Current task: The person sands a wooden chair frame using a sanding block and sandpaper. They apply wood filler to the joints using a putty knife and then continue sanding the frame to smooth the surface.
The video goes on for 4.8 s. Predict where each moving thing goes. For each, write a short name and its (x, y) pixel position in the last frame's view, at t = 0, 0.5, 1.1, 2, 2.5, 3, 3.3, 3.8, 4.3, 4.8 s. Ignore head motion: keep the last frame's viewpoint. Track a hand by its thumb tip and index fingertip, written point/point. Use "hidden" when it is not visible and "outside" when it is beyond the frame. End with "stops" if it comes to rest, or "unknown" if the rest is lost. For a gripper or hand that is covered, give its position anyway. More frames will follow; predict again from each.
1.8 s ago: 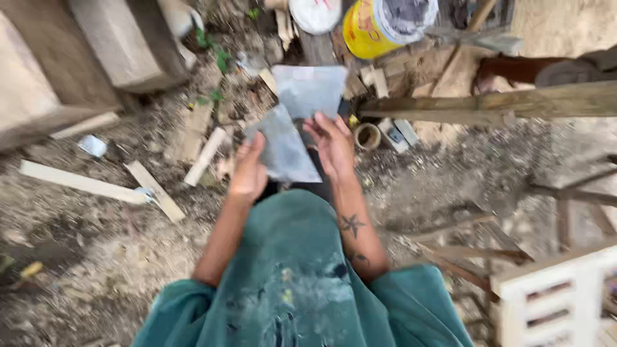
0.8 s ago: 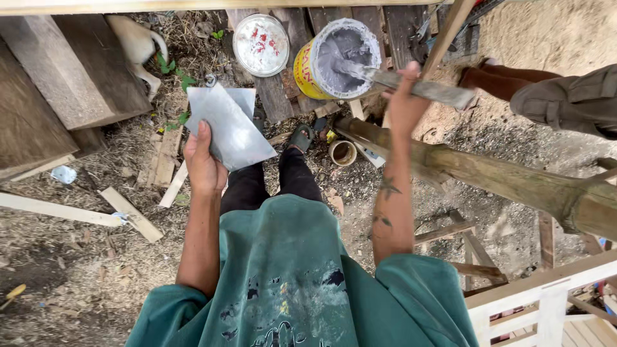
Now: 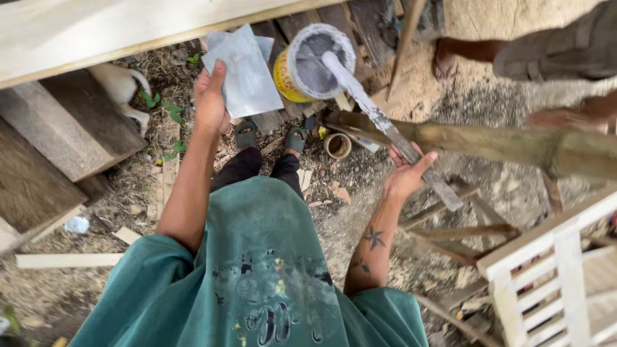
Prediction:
flat metal putty scraper plate: (245, 73) (212, 59) (221, 72) (230, 47) (277, 41) (300, 51) (284, 67) (282, 40) (302, 52) (291, 52)
flat metal putty scraper plate: (249, 46) (234, 30) (240, 43) (252, 19) (258, 6) (261, 23) (262, 32) (305, 12) (274, 16) (265, 22)
long filler-coated stirring stick: (390, 130) (380, 151) (369, 149) (383, 150) (403, 151) (391, 145) (378, 154) (399, 157) (411, 158) (406, 147)
left hand: (215, 69)/(224, 62) (203, 47)/(211, 33) (209, 63)/(221, 49) (217, 42)/(228, 34) (265, 30)/(270, 43) (286, 33)/(299, 49) (275, 57)/(277, 24) (266, 21)/(275, 23) (270, 37)/(264, 40) (260, 40)/(266, 38)
right hand: (432, 154)/(411, 144) (391, 154)/(383, 149) (373, 157)/(369, 147) (400, 168)/(389, 158) (440, 185)/(431, 174) (433, 175)/(425, 166) (422, 177)/(415, 165) (421, 180)/(411, 165) (452, 201)/(441, 185) (445, 191)/(437, 179)

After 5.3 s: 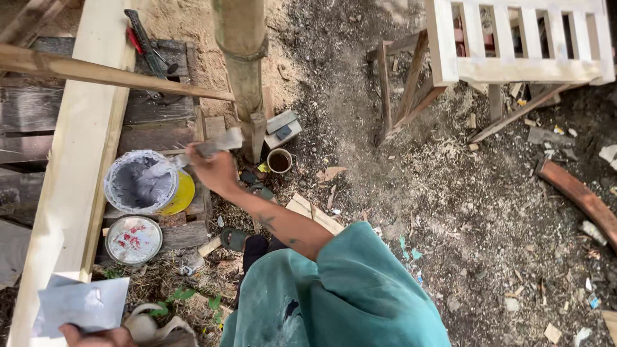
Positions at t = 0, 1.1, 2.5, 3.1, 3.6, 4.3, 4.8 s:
flat metal putty scraper plate: (85, 306) (147, 272) (178, 249) (141, 277) (162, 346) (177, 330) (176, 324)
flat metal putty scraper plate: (62, 283) (129, 244) (220, 214) (231, 214) (203, 231) (164, 222) (164, 220)
long filler-coated stirring stick: (191, 156) (171, 155) stops
left hand: (57, 321)/(70, 293) (121, 285)/(129, 262) (152, 252)/(161, 238) (115, 289)/(117, 267) outside outside/(168, 336) outside/(167, 330)
right hand: (188, 153)/(186, 154) (171, 178)/(183, 184) (231, 217)/(230, 201) (238, 210)/(249, 201) (193, 230)/(195, 221) (152, 221)/(155, 214) (152, 220)/(154, 214)

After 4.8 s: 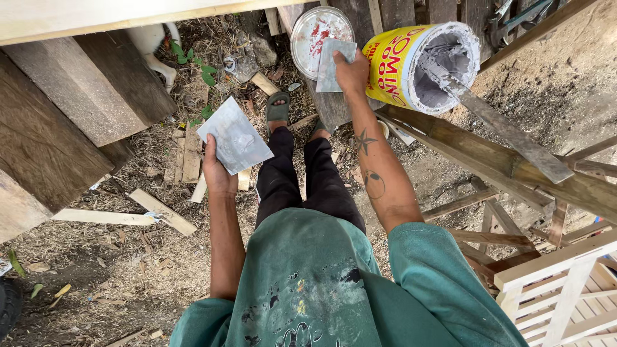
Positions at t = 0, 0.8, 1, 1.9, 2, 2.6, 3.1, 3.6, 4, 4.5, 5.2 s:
flat metal putty scraper plate: (234, 136) (241, 133) (232, 141) (275, 113) (296, 121) (453, 278) outside outside (616, 321) outside outside
flat metal putty scraper plate: (335, 66) (332, 69) (330, 59) (324, 130) (336, 157) (476, 316) outside outside outside outside outside
left hand: (208, 135)/(220, 124) (215, 130)/(230, 124) (209, 139)/(223, 133) (249, 107)/(266, 110) (272, 117)/(287, 115) (460, 276)/(454, 260) outside outside/(522, 339) outside outside outside
right hand: (335, 52)/(339, 49) (336, 55)/(340, 51) (332, 47)/(338, 44) (346, 140)/(337, 126) (363, 172)/(347, 156) (469, 326)/(474, 315) outside outside outside outside outside

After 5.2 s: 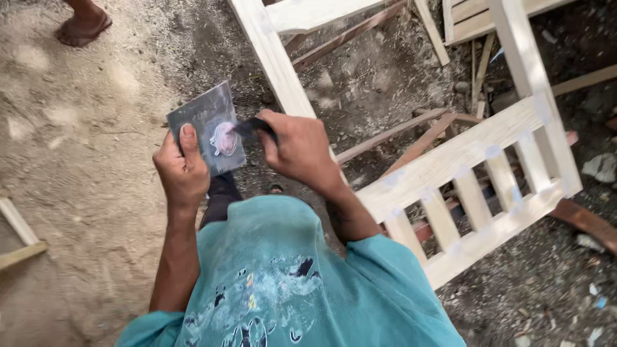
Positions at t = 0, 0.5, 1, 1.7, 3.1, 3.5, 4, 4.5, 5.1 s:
flat metal putty scraper plate: (207, 129) (158, 39) outside outside outside outside outside outside outside
flat metal putty scraper plate: (255, 128) (187, 34) outside outside outside outside outside outside outside
left hand: (191, 128)/(200, 134) (135, 30)/(148, 60) outside outside outside outside outside outside outside
right hand: (258, 141)/(258, 134) (189, 38)/(193, 30) outside outside outside outside outside outside outside

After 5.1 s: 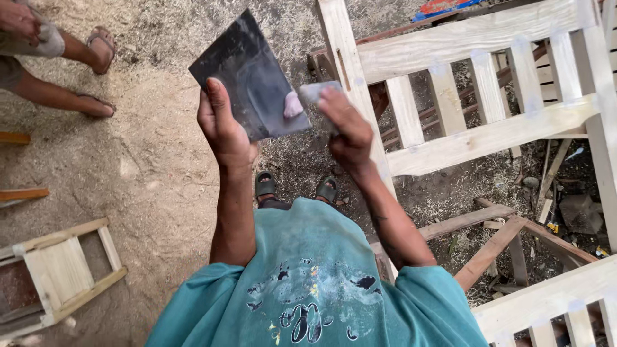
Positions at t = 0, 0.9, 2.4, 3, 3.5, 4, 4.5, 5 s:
flat metal putty scraper plate: (251, 77) (272, 78) (253, 11) (259, 20) (245, 20) (245, 18) (253, 17) (256, 30)
flat metal putty scraper plate: (322, 97) (314, 114) (388, 84) (409, 90) (411, 82) (413, 74) (415, 66) (419, 78)
left hand: (209, 81)/(232, 87) (242, 77)/(260, 69) outside (235, 2)/(249, 14) (217, 5)/(235, 9) (220, 5)/(240, 4) (230, 1)/(251, 4) (233, 15)/(251, 17)
right hand: (337, 120)/(318, 100) (307, 130)/(305, 120) (382, 79)/(386, 76) (396, 90)/(396, 81) unknown

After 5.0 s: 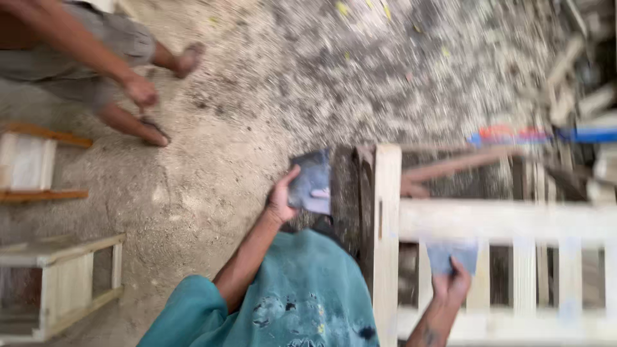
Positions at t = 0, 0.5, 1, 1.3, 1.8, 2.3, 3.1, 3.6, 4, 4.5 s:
flat metal putty scraper plate: (310, 182) (289, 190) (296, 210) (302, 205) (315, 205) (318, 208) (318, 174) (319, 116) (329, 120) (340, 114)
flat metal putty scraper plate: (451, 257) (455, 254) (435, 254) (444, 261) (437, 263) (439, 250) (397, 209) (377, 216) (381, 228) (369, 216)
left hand: (295, 168)/(310, 167) (276, 180)/(286, 174) (284, 199)/(294, 193) (290, 195)/(300, 190) (303, 195)/(312, 189) (307, 196)/(317, 191) (308, 158)/(319, 157) (314, 97)/(323, 104) (326, 100)/(332, 108) (341, 95)/(347, 104)
right hand: (453, 261)/(461, 242) (458, 260)/(457, 248) (421, 253)/(424, 251) (433, 260)/(432, 256) (423, 269)/(426, 261) (428, 244)/(426, 246) (392, 218)/(400, 210) (372, 220)/(384, 214) (372, 223)/(382, 218) (370, 223)/(376, 219)

